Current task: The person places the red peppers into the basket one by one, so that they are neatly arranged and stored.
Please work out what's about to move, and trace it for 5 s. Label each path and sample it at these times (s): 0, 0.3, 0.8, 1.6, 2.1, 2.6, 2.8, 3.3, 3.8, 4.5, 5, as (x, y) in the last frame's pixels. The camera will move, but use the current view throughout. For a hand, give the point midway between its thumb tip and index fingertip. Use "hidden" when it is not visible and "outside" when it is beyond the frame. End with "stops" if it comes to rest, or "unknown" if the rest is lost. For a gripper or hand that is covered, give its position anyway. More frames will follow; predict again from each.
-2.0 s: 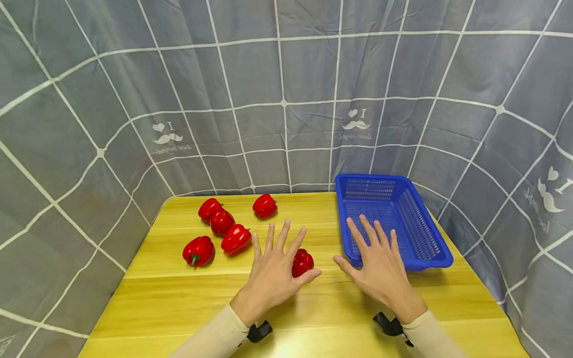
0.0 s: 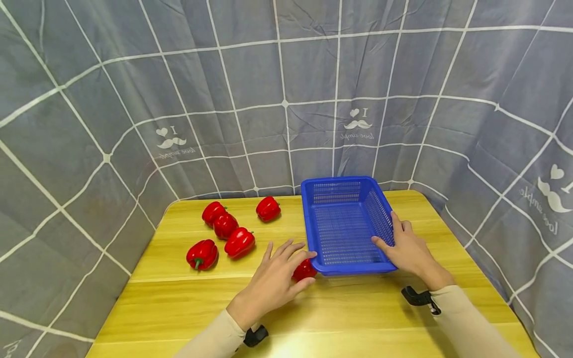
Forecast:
blue plastic basket: (348, 226) (338, 225) (326, 224) stops
red bell pepper: (304, 270) (296, 270) (284, 269) (280, 268) (280, 268) (278, 267) (278, 267) (273, 264) (266, 252) (260, 234) (264, 223)
left hand: (313, 267) (303, 268) (290, 268) (287, 267) (280, 263) (282, 269) (282, 270) (277, 266) (268, 251) (260, 230) (266, 219)
right hand: (381, 225) (372, 224) (359, 223) stops

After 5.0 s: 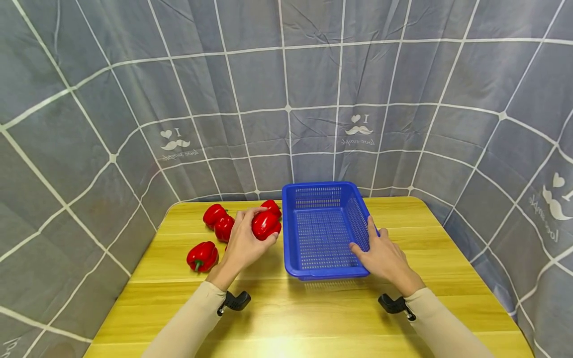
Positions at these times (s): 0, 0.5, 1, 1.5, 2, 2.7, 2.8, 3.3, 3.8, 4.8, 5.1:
red bell pepper: (265, 225) (270, 215) (276, 211) (292, 203) (306, 198) (330, 202) (332, 204) stops
left hand: (268, 221) (272, 213) (280, 209) (294, 201) (309, 196) (331, 202) (332, 204) (336, 207) (326, 199) (271, 197) (269, 206)

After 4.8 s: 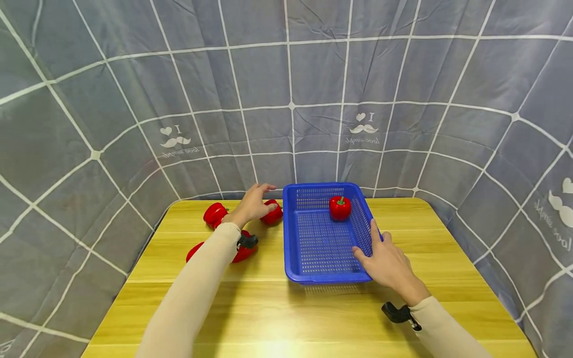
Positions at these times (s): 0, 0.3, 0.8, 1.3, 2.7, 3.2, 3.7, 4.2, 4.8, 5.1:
red bell pepper: (271, 212) (271, 212) (270, 211) (267, 210) (286, 185) (304, 189) (316, 197) (319, 204) (318, 210) (318, 212)
left hand: (273, 197) (272, 206) (270, 208) (266, 208) (282, 184) (300, 185) (313, 196) (315, 204) stops

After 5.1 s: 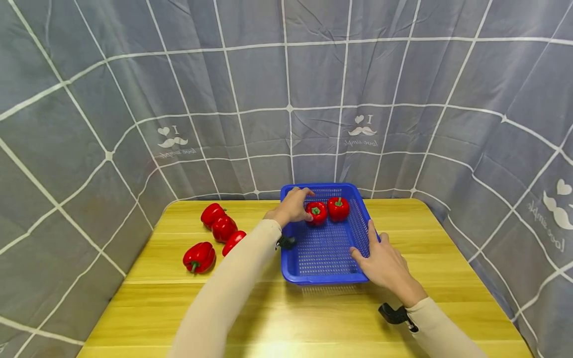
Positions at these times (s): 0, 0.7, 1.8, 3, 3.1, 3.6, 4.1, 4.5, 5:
red bell pepper: (235, 244) (235, 244) (235, 244) (242, 243) (243, 242) (245, 237) (251, 227) (262, 220) (280, 212)
left hand: (310, 207) (277, 210) (248, 244) (247, 241) (247, 240) (249, 231) (255, 221) (265, 215) (282, 207)

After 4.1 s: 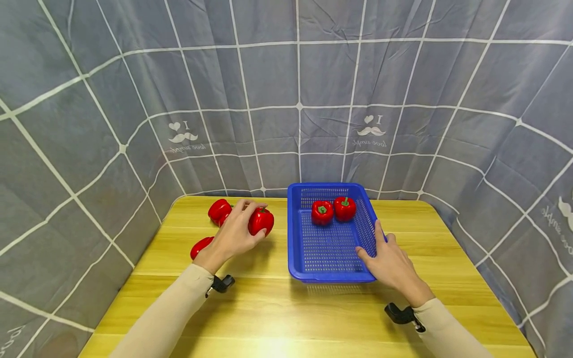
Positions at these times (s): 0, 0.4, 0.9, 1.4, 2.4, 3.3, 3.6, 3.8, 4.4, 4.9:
red bell pepper: (260, 223) (270, 217) (289, 209) (312, 204) (344, 210) (351, 221) stops
left hand: (262, 218) (272, 212) (290, 205) (314, 203) (345, 212) (349, 222) (349, 222) (348, 224) (348, 223) (334, 216)

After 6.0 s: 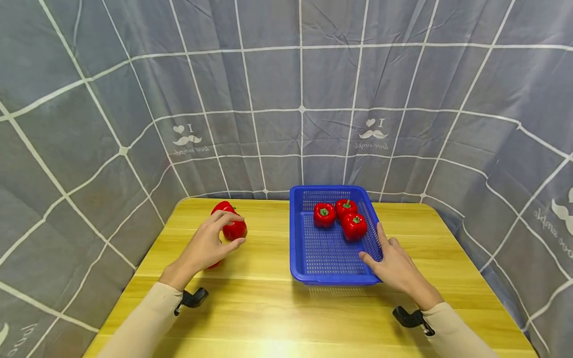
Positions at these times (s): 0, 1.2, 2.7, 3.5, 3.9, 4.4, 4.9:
red bell pepper: (213, 262) (211, 256) (233, 236) (269, 218) (293, 212) (316, 213) (330, 220)
left hand: (240, 231) (214, 257) (235, 237) (270, 218) (295, 210) (318, 210) (331, 219)

